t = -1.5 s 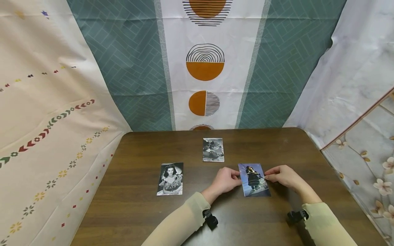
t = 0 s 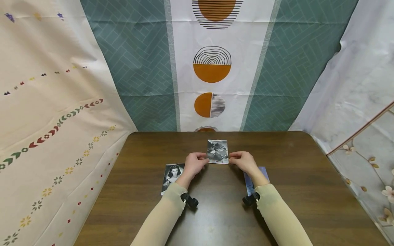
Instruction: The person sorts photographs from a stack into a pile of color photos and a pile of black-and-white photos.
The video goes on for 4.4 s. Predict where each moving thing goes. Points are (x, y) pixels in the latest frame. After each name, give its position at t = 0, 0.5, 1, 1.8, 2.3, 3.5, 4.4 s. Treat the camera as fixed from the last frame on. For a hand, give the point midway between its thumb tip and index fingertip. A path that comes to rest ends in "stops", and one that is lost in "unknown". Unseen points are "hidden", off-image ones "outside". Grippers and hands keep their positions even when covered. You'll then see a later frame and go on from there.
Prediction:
black-and-white photo with large dark and light shapes: (217, 152) (217, 152) (217, 152) (217, 152) (217, 151) (205, 157) (184, 169)
left hand: (206, 158) (205, 155) (206, 154) (207, 155) (207, 154) (194, 161) (172, 172)
right hand: (228, 159) (226, 154) (226, 155) (225, 154) (225, 153) (212, 159) unknown

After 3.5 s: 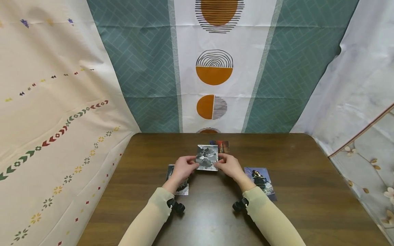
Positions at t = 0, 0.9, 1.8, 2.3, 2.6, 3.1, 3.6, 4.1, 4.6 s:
black-and-white photo with large dark and light shapes: (207, 157) (187, 169) (177, 178) (177, 179) (178, 179) (178, 178) (177, 179) (177, 179) (176, 176)
left hand: (196, 161) (175, 172) (164, 183) (164, 183) (165, 183) (165, 182) (164, 182) (164, 179) (174, 172)

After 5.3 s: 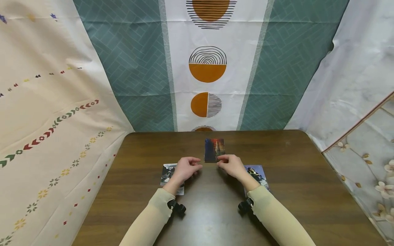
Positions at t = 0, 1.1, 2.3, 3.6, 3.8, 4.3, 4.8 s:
left hand: (199, 164) (205, 154) (204, 153) (205, 154) (205, 154) (204, 153) (203, 152)
right hand: (215, 161) (222, 152) stops

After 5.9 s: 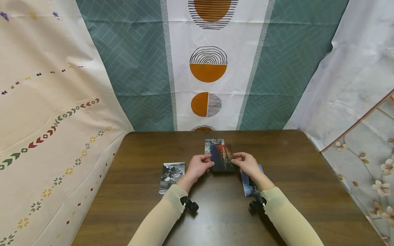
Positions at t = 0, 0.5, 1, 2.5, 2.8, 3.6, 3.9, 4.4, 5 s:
dark color photo with a red sunset sky: (222, 158) (229, 157) (238, 159) (252, 169) (253, 170) (252, 170) (251, 170) (250, 170) (248, 170)
left hand: (212, 159) (220, 162) (229, 167) (242, 177) (242, 179) (242, 180) (241, 180) (242, 180) (239, 174)
right hand: (231, 158) (239, 162) (249, 167) (264, 177) (264, 178) (264, 179) (264, 179) (265, 179) (259, 173)

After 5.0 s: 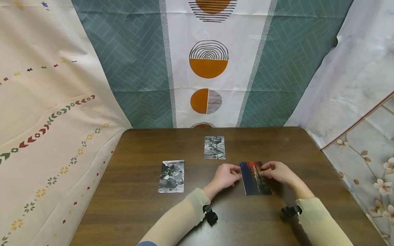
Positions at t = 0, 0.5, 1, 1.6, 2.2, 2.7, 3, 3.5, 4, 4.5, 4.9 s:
dark color photo with a red sunset sky: (255, 178) (266, 175) stops
left hand: (240, 173) (226, 165) (209, 159) (203, 152) stops
right hand: (260, 171) (246, 163) (233, 157) (222, 149) stops

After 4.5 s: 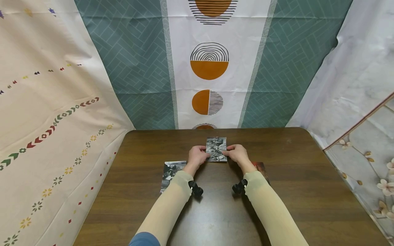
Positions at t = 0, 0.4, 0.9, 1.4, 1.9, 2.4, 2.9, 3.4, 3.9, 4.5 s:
black-and-white photo of a busy gray scene: (216, 150) (217, 149) (218, 150) (218, 149) (218, 149) (215, 148) (201, 157) (185, 165) (175, 173) (174, 176)
left hand: (207, 151) (207, 152) (208, 152) (208, 151) (207, 150) (204, 148) (190, 157) (174, 166) (163, 174) (161, 177)
right hand: (223, 151) (224, 151) (225, 151) (226, 151) (225, 152) (222, 149) (209, 156) (193, 165) (184, 173) (181, 176)

